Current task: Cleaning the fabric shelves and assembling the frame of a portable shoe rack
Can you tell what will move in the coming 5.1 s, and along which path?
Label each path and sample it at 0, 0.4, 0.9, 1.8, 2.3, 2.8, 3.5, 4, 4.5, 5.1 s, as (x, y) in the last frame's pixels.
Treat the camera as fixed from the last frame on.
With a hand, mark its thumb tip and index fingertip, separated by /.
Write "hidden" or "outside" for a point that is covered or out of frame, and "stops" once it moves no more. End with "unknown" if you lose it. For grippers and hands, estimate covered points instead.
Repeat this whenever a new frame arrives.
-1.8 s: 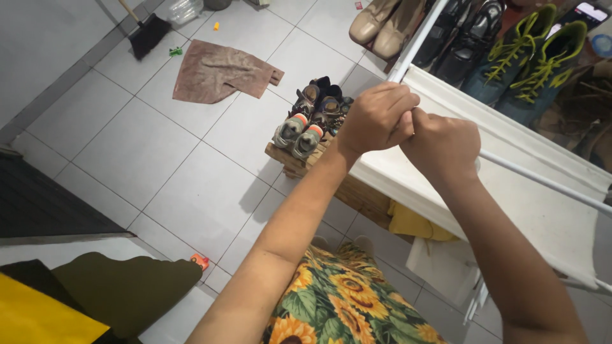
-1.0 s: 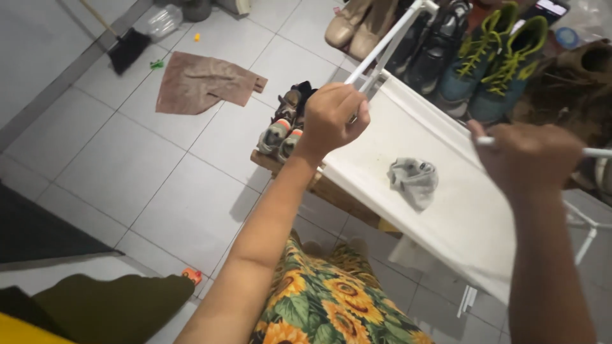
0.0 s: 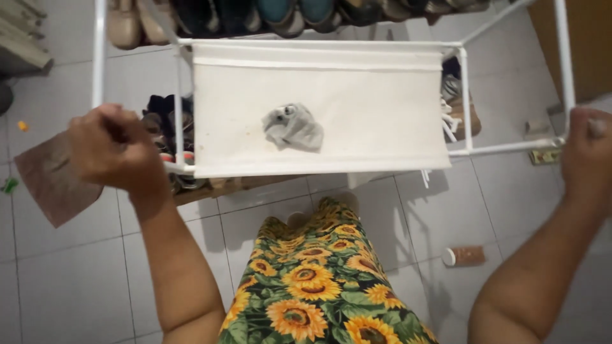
long white rod: (538, 92) (584, 116) outside outside (562, 110) (500, 105) (293, 109) (363, 53) (437, 44) (350, 46)
grey sock: (294, 128) (294, 128) (294, 128) (294, 128) (294, 128) (294, 128) (288, 102) (358, 60) (442, 42) (333, 105)
white shoe rack with fabric shelf: (318, 110) (314, 113) (307, 89) (318, 86) (329, 86) stops
left hand: (100, 110)/(123, 122) (89, 115)/(107, 121) (88, 110)/(98, 106) (155, 131)/(157, 141) (210, 164)/(220, 165) (415, 212)/(412, 191) (309, 224)/(319, 220) (344, 181)/(355, 183) (381, 165)/(381, 184) (346, 141)/(355, 154)
right hand: (581, 112)/(574, 111) (561, 106)/(553, 110) (587, 22)/(572, 33) outside unknown

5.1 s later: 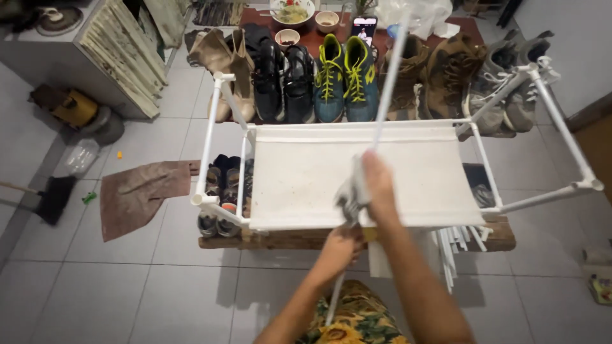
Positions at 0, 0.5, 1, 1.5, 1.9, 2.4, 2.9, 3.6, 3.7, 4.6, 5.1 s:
long white rod: (373, 153) (446, 157) (468, 166) (376, 146) (443, 139) (441, 152) (449, 135) (393, 135) (385, 139) (456, 178) (474, 163)
grey sock: (353, 193) (472, 103) (473, 142) (386, 229) (429, 176) (440, 196) (430, 219) (447, 253) (459, 261) (482, 266) (461, 229)
left hand: (359, 224)/(365, 236) (378, 271)/(369, 295) (423, 268)/(422, 291) (410, 262)/(401, 251) (447, 267)/(441, 252) (450, 269)/(447, 261) (415, 230)/(417, 236) (375, 130)/(390, 148) (363, 130)/(378, 147) (449, 165)/(453, 191) (462, 255)/(469, 266)
right hand: (379, 146)/(366, 152) (498, 54)/(486, 76) (487, 104)/(470, 114) (382, 203)/(392, 178) (437, 149)/(455, 108) (443, 180)/(471, 136) (438, 202)/(433, 190) (440, 225)/(428, 231) (442, 227)/(434, 241) (475, 224)/(468, 247) (469, 191)/(465, 205)

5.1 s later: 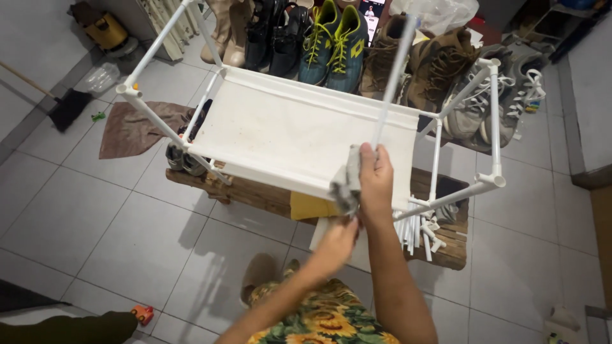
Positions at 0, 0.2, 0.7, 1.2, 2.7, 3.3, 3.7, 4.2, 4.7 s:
long white rod: (382, 124) (385, 126) (369, 128) (395, 146) (401, 220) (282, 182) (307, 156) (346, 123) (550, 241)
grey sock: (347, 182) (372, 173) (333, 191) (386, 150) (450, 183) (403, 177) (357, 158) stops
left hand: (355, 217)/(361, 231) (350, 234)/(341, 260) (341, 220)/(341, 237) (350, 244)/(340, 273) (343, 261)/(326, 273) (267, 256)/(262, 276) (290, 244)/(286, 267) (352, 225)/(349, 238) (357, 246)/(361, 247)
right hand: (361, 144)/(355, 158) (383, 134)/(367, 140) (354, 147)/(339, 154) (405, 105)/(384, 99) (501, 146)/(488, 119) (436, 157)/(430, 155) (375, 158)/(385, 144) (342, 257)/(338, 224) (399, 270)/(391, 269)

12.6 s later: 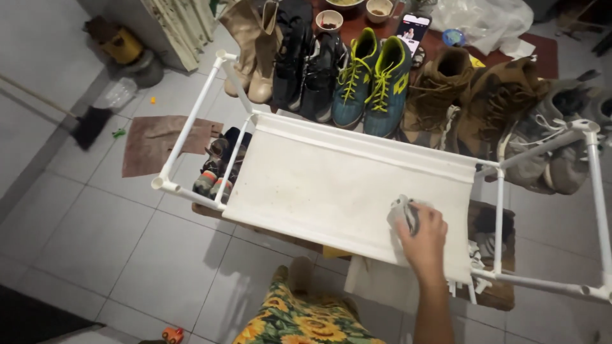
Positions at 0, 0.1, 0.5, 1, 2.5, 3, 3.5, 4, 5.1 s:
grey sock: (404, 214) (397, 213) (286, 203) (284, 202) (282, 211) (271, 208) (299, 196) (319, 206) (318, 200)
right hand: (398, 221)/(412, 205) (390, 221)/(406, 202) (294, 221)/(283, 196) (291, 222)/(282, 190) (298, 213)/(302, 196) (285, 220)/(294, 194) (314, 207)/(314, 202) (352, 214)/(352, 210) (333, 201)/(334, 201)

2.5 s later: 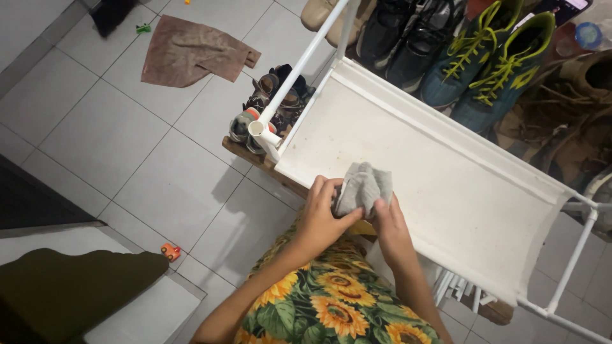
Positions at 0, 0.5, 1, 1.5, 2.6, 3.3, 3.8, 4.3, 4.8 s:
grey sock: (363, 189) (366, 188) (410, 188) (423, 203) (421, 195) (399, 195) (421, 209) (446, 211) (419, 217)
left hand: (362, 211)/(344, 189) (379, 206)/(370, 211) (401, 184)/(404, 165) (414, 185)/(422, 166) (430, 199)/(427, 200) (398, 168)/(408, 167) (429, 214)/(440, 203) (424, 220)/(431, 184) (403, 195)/(411, 188)
right hand: (382, 198)/(384, 177) (375, 205)/(392, 179) (425, 206)/(425, 200) (462, 225)/(462, 221) (435, 201)/(436, 200) (412, 206)/(400, 219) (393, 223)/(405, 207) (445, 210)/(442, 204) (427, 217)/(426, 228)

